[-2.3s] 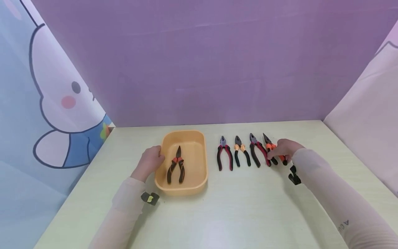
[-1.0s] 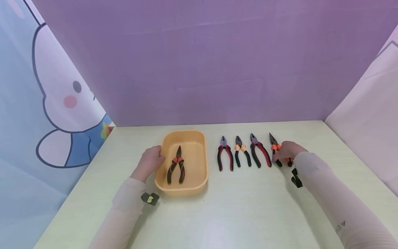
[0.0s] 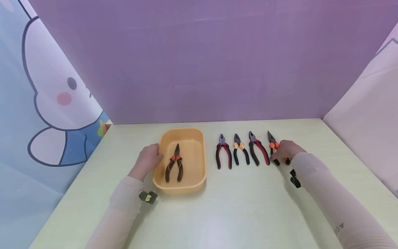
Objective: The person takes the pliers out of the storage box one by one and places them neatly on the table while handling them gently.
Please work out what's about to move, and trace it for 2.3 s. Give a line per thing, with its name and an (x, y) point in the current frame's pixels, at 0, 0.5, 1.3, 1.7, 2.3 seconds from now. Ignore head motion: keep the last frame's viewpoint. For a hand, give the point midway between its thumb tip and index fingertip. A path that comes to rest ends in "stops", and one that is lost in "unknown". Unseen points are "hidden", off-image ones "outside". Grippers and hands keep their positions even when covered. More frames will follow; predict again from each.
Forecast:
right hand: (274, 155) (275, 157) (269, 147) (257, 142) (239, 141)

